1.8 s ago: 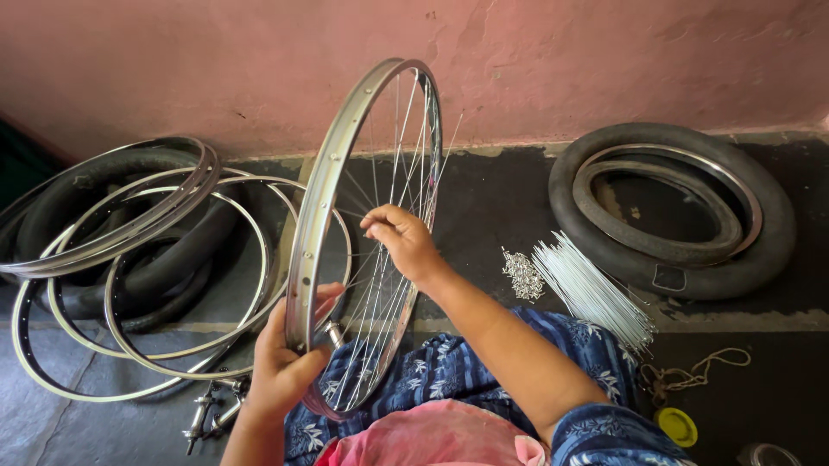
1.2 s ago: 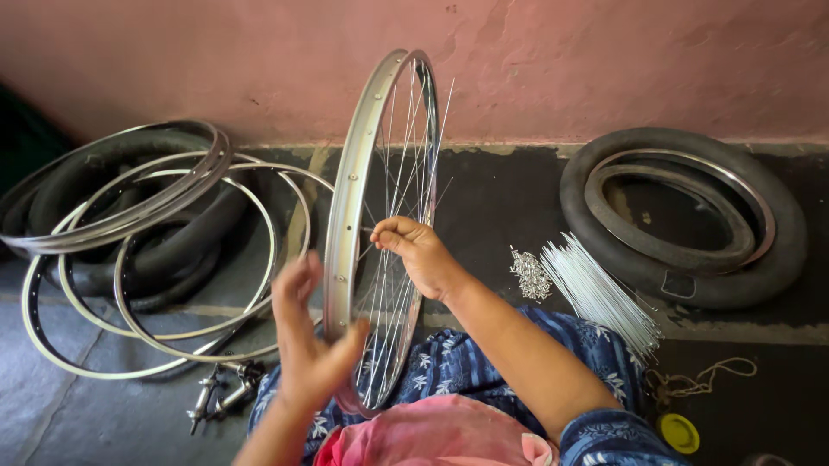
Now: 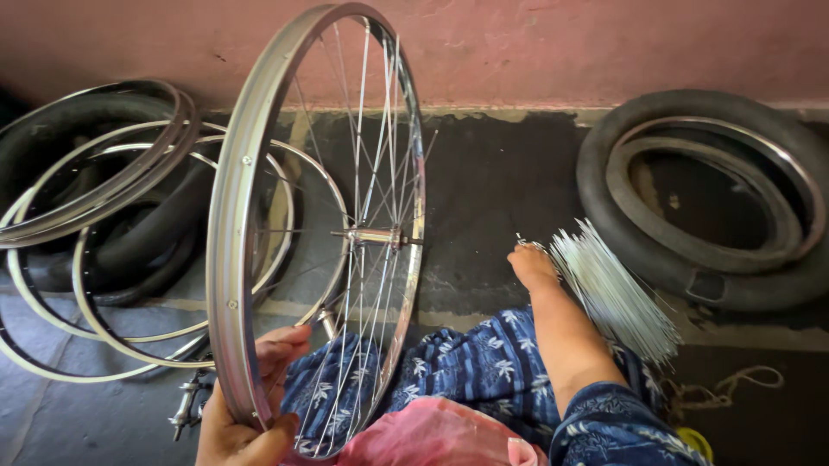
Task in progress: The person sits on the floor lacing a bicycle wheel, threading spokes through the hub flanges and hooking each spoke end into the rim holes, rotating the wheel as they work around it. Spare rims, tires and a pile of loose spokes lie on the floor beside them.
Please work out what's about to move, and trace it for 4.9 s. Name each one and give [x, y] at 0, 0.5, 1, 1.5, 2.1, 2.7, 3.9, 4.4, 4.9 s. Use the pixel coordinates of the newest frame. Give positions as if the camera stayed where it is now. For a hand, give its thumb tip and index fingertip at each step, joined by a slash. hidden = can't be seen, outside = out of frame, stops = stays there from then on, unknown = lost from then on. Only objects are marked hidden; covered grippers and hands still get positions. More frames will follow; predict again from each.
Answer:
silver spoked bicycle wheel: [324, 233] [320, 233] [360, 232] [432, 247] [420, 251] [425, 253] [418, 260] [417, 259] [418, 251]
small metal spoke nipple: hidden hidden hidden [491, 440] [498, 459] [552, 361] hidden hidden hidden
left hand: [290, 421]/[285, 347] [275, 417]/[276, 338] [355, 348]/[352, 277] [468, 336]/[491, 317] [486, 333]/[491, 341] [489, 325]/[498, 322] [496, 329]/[504, 325] [493, 330]/[502, 326] [497, 334]/[506, 332]
right hand: [513, 256]/[515, 256] [521, 269]/[516, 261] [473, 320]/[468, 318] [494, 441]/[491, 433] [500, 463]/[497, 454] [558, 370]/[568, 356] [517, 364]/[519, 363] [518, 358]/[520, 357] [536, 358]/[544, 357]

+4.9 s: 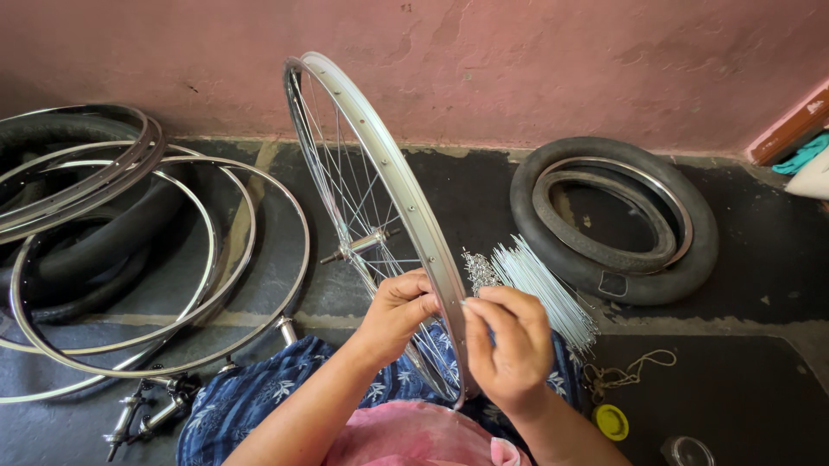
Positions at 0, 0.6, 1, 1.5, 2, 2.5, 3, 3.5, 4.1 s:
silver spoked bicycle wheel: [376, 233] [374, 233] [375, 233] [372, 233] [375, 233] [378, 233] [377, 232] [377, 232] [306, 226]
left hand: [441, 301]/[449, 300] [441, 300]/[449, 297] [441, 299]/[447, 296] [445, 308]/[446, 301] [443, 304]/[455, 304] [440, 305]/[450, 298] [440, 304]/[449, 304] [444, 297]/[460, 302] [288, 324]/[277, 263]
right hand: [470, 304]/[474, 297] [459, 307]/[461, 299] [457, 306]/[460, 297] [453, 312]/[450, 300] [473, 339]/[479, 313] [478, 361]/[491, 336] [473, 363]/[482, 337] [471, 364]/[485, 337] [374, 332]/[358, 322]

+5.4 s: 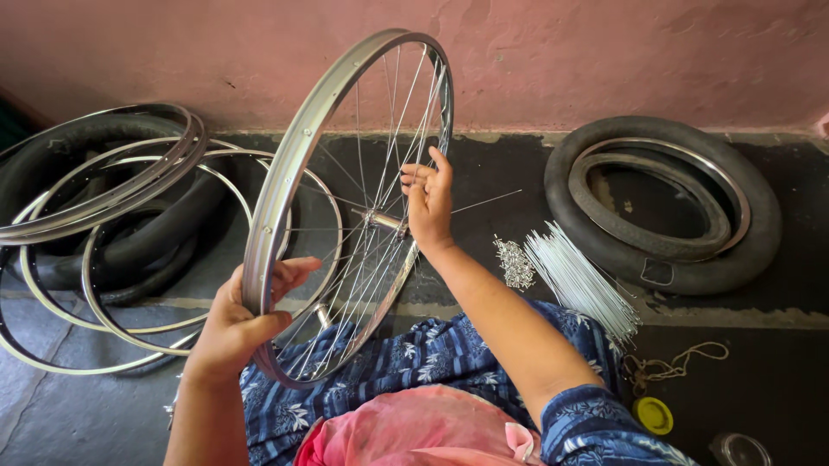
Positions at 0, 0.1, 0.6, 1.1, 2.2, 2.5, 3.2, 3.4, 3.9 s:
silver spoked bicycle wheel: [352, 214] [352, 213] [355, 212] [368, 212] [355, 223] [336, 219] [321, 205] [316, 203] [365, 201]
left hand: [285, 324]/[287, 280] [284, 324]/[288, 281] [294, 320]/[295, 277] [307, 330]/[309, 290] [336, 277]/[342, 238] [305, 355]/[298, 320] [269, 343]/[264, 309] [257, 335]/[253, 302] [384, 274]/[376, 250]
right hand: [414, 181]/[431, 149] [411, 184]/[435, 152] [359, 246]/[326, 227] [367, 211]/[375, 213] [354, 240]/[345, 232] [477, 219]/[473, 213] [502, 263]/[500, 266] [501, 264]/[499, 266] [459, 328]/[459, 329]

